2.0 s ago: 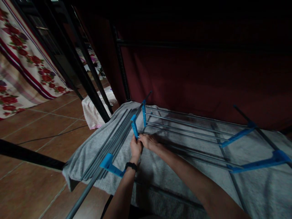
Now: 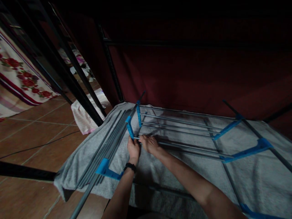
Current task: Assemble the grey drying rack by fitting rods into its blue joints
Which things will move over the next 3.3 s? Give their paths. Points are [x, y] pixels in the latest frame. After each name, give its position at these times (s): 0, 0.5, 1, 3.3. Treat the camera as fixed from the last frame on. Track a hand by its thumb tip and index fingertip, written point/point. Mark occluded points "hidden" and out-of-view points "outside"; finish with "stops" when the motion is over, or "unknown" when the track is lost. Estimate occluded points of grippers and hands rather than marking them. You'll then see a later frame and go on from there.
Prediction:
left hand: [135, 140]/[136, 139] [135, 140]/[135, 138] [134, 144]/[129, 137] unknown
right hand: [140, 141]/[140, 142] [139, 140]/[139, 141] [158, 133]/[155, 130] [158, 110]/[158, 109]

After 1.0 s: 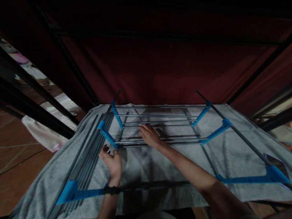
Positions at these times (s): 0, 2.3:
right hand: [140, 133]/[137, 130] [136, 110]/[137, 108]

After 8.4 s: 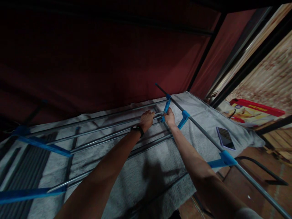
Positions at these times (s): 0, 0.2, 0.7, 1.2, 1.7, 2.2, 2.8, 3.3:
grey drying rack with blue joints: [135, 140] [135, 140] [135, 141] [135, 141] [135, 142] [131, 146] [127, 150] [129, 147]
left hand: [149, 118]/[154, 117] [149, 117]/[154, 115] [150, 116]/[154, 114] [150, 115]/[155, 114] [151, 115]/[155, 115] [146, 132]/[153, 126] [98, 170]/[102, 166] [68, 182]/[65, 180]
right hand: [165, 114]/[164, 111] [164, 113]/[164, 111] [164, 111]/[164, 111] [164, 111]/[163, 112] [164, 111]/[164, 111] [164, 115]/[165, 111] [125, 143]/[121, 145] [111, 144]/[106, 145]

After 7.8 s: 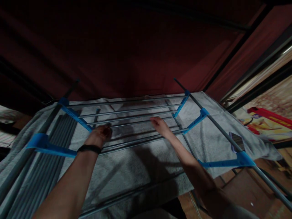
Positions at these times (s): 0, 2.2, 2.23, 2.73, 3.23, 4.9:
left hand: [112, 124]/[108, 125] [151, 120]/[154, 119] [151, 120]/[154, 119] [150, 121]/[152, 119] [149, 121]/[152, 120] [147, 128]/[147, 125]
right hand: [152, 122]/[148, 121] [174, 114]/[173, 116] [174, 114]/[173, 116] [173, 115]/[171, 115] [172, 116]/[170, 115] [170, 120]/[169, 117]

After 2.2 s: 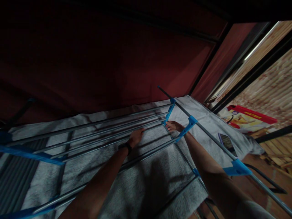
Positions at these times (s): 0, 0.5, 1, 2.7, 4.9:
grey drying rack with blue joints: [137, 146] [137, 147] [137, 148] [130, 152] [131, 152]
left hand: [142, 133]/[145, 131] [141, 134]/[143, 131] [140, 135]/[143, 133] [138, 144]/[138, 139] [59, 175]/[57, 166]
right hand: [165, 123]/[164, 125] [165, 125]/[163, 125] [164, 127]/[162, 125] [162, 130]/[161, 126] [181, 151]/[180, 144]

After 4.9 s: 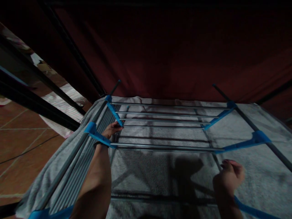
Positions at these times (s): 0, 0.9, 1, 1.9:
right hand: [224, 160]/[224, 154] [154, 129]/[151, 129] stops

